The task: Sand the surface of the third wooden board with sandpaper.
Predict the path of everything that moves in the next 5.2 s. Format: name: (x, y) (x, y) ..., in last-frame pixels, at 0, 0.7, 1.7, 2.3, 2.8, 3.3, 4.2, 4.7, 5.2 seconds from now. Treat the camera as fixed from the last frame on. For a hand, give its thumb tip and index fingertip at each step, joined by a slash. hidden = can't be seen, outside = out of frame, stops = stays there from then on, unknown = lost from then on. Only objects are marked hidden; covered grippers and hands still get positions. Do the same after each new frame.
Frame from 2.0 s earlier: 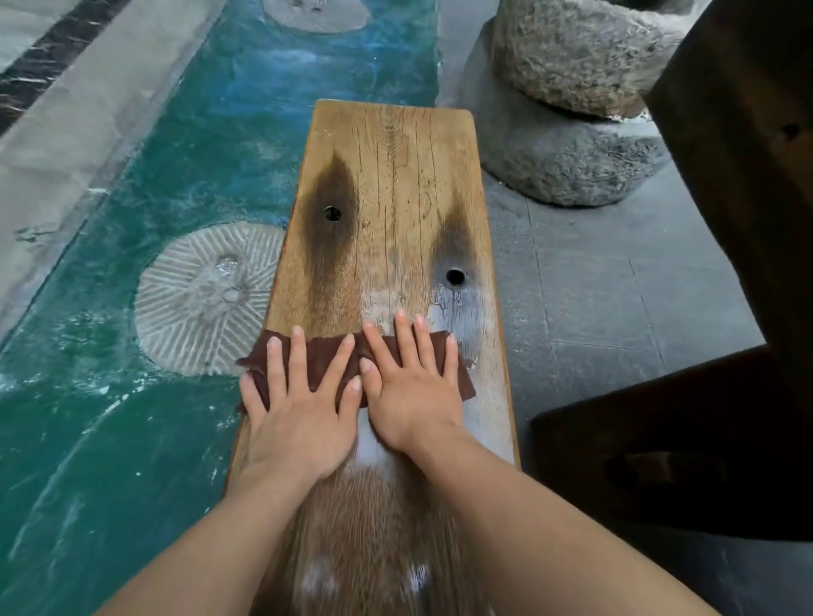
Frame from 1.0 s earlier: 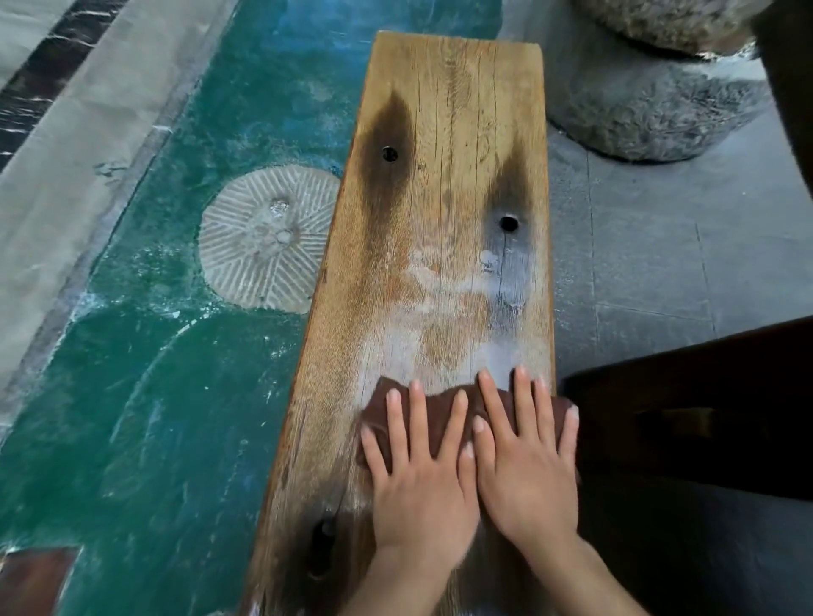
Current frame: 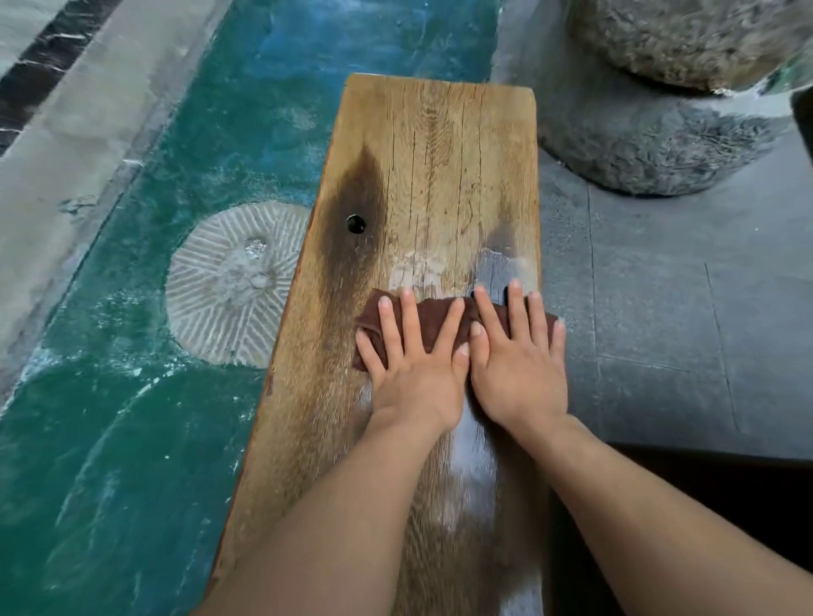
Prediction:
folded dark brown sandpaper cloth: (457, 325) (457, 237) (379, 416) (387, 233) (404, 149) (407, 137) (442, 227) (440, 114) (445, 114)
left hand: (462, 339)/(455, 295) (463, 251)/(456, 211) (372, 436)/(349, 384) (386, 251)/(378, 209) (401, 159)/(396, 127) (405, 150)/(397, 116) (447, 257)/(432, 225) (443, 121)/(428, 91) (441, 121)/(433, 92)
right hand: (480, 326)/(485, 283) (475, 234)/(474, 199) (382, 415)/(383, 359) (394, 235)/(400, 196) (411, 152)/(416, 122) (412, 136)/(414, 109) (462, 226)/(467, 214) (452, 116)/(456, 90) (453, 116)/(457, 89)

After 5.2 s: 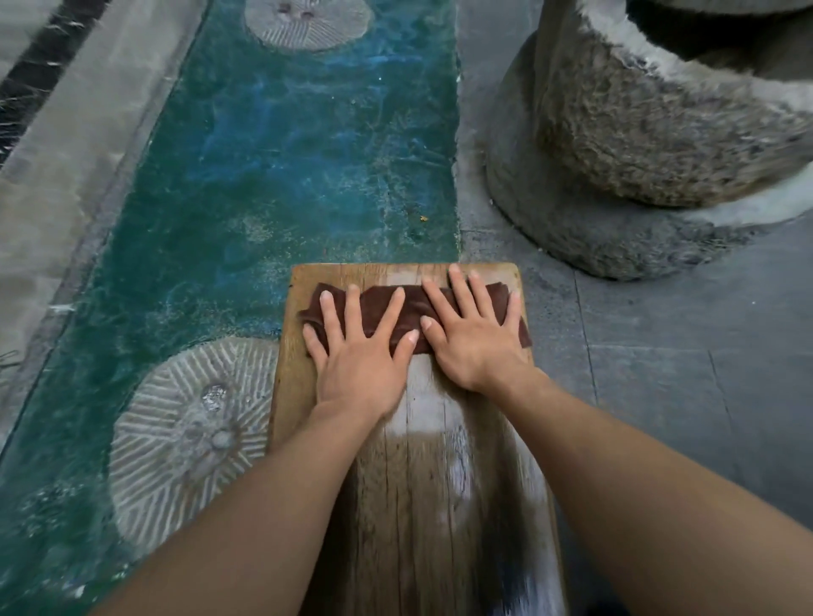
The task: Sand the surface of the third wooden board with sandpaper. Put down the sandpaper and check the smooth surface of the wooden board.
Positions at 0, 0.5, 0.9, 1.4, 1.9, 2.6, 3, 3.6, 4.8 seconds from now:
folded dark brown sandpaper cloth: (414, 316) (449, 609) hidden hidden hidden hidden hidden hidden hidden
left hand: (411, 328)/(398, 285) (409, 600)/(408, 487) unknown
right hand: (424, 313)/(426, 273) outside/(496, 579) unknown

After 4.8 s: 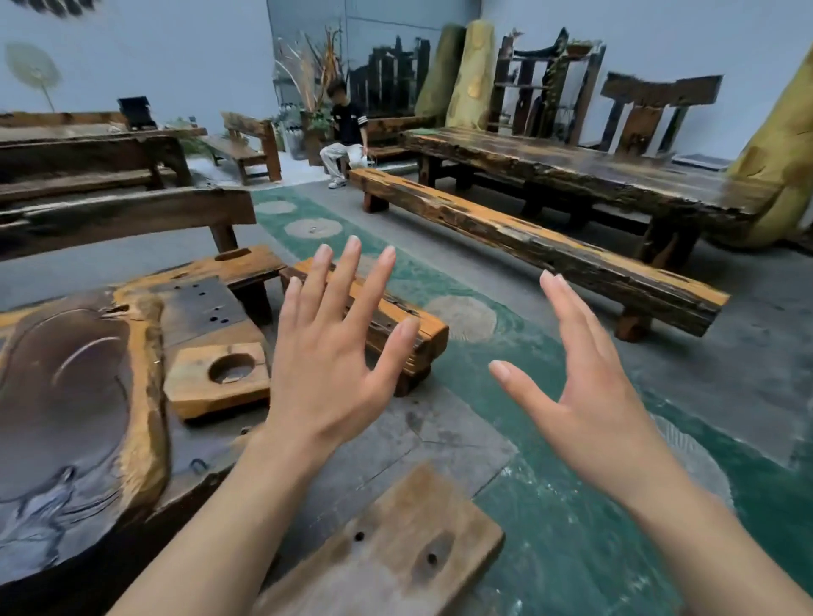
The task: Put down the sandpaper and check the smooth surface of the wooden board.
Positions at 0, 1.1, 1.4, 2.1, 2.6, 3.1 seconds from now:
left hand: (406, 318)/(386, 251) (527, 180)/(509, 166) (517, 182)/(500, 174) (443, 262)/(432, 264) (432, 318)/(424, 320) (426, 324)/(420, 324)
right hand: (497, 369)/(544, 264) (544, 177)/(528, 156) (518, 180)/(502, 163) (440, 264)/(424, 261) (423, 317)/(417, 319) (417, 322)/(411, 324)

